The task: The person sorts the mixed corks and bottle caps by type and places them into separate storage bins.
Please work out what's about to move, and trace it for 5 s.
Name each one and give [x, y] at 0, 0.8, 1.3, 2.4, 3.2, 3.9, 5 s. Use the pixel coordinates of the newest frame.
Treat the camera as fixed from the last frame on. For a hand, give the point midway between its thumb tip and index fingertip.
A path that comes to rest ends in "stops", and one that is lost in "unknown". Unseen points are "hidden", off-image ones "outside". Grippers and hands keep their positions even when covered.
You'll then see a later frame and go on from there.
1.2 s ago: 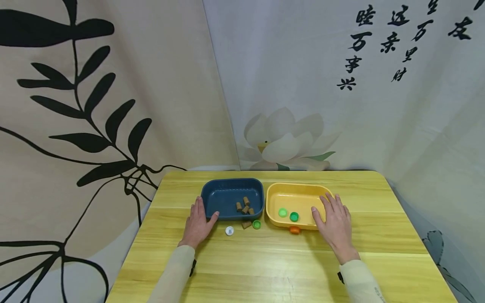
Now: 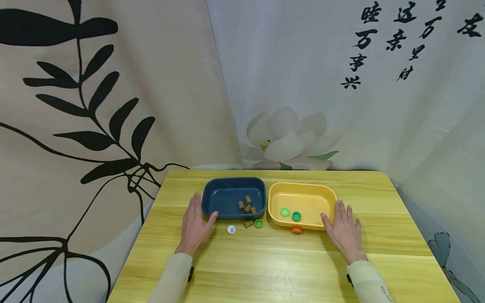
white bottle cap: [231, 230] [231, 230] [232, 230] [230, 236] [258, 222] [280, 205] [286, 210]
left hand: [204, 203] [227, 229] [232, 232] [228, 236] [256, 221] [282, 207] [283, 206]

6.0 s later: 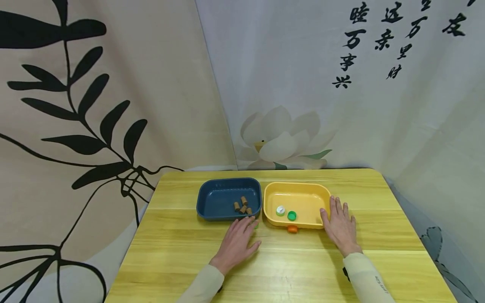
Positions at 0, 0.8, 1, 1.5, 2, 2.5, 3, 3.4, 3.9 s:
lime green bottle cap: hidden [254, 224] [254, 225] [256, 237] [258, 240] [257, 240] [258, 244] [265, 240] [284, 224]
left hand: [254, 231] [258, 238] [258, 239] [259, 244] [257, 241] [254, 241] [254, 243] [262, 238] [280, 222]

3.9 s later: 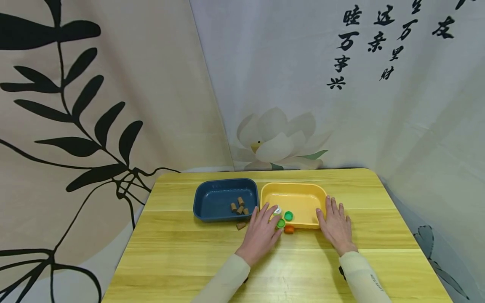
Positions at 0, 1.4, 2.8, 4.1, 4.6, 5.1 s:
lime green bottle cap: [280, 224] [284, 206] [294, 202] stops
left hand: [277, 223] [280, 200] [236, 216] [201, 207] [207, 211] [228, 226]

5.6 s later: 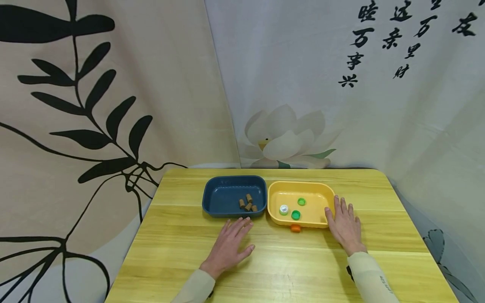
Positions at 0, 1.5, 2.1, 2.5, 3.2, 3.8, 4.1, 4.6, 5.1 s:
brown cork: hidden [250, 233] hidden hidden [244, 232] [236, 210] [233, 200] stops
left hand: [249, 233] [249, 236] [250, 238] [246, 235] [242, 232] [234, 209] [230, 199] [226, 195] [228, 193]

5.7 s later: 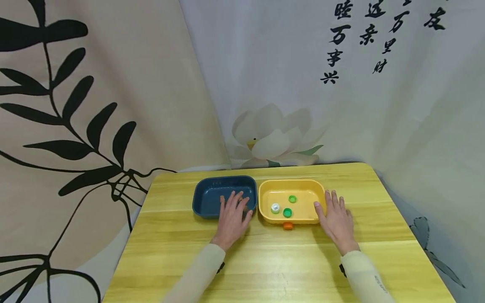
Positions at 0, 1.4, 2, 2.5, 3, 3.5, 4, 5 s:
orange bottle cap: [288, 226] [288, 226] [287, 226] [287, 238] [286, 241] [281, 241] [281, 242] [295, 213]
left hand: [245, 203] [264, 212] [264, 211] unknown
right hand: [317, 197] [282, 233] [280, 233] [280, 238] [282, 238] [274, 240] [277, 243] [291, 215]

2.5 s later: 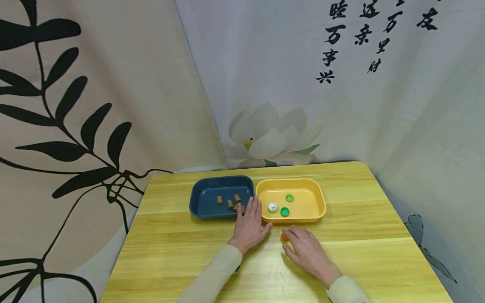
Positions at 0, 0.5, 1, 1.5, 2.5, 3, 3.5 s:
orange bottle cap: [285, 237] [283, 240] [279, 241] [278, 242] [293, 212] [294, 196] [293, 200]
right hand: [278, 238] [280, 238] [272, 239] [274, 243] [288, 215] [289, 198] [287, 200]

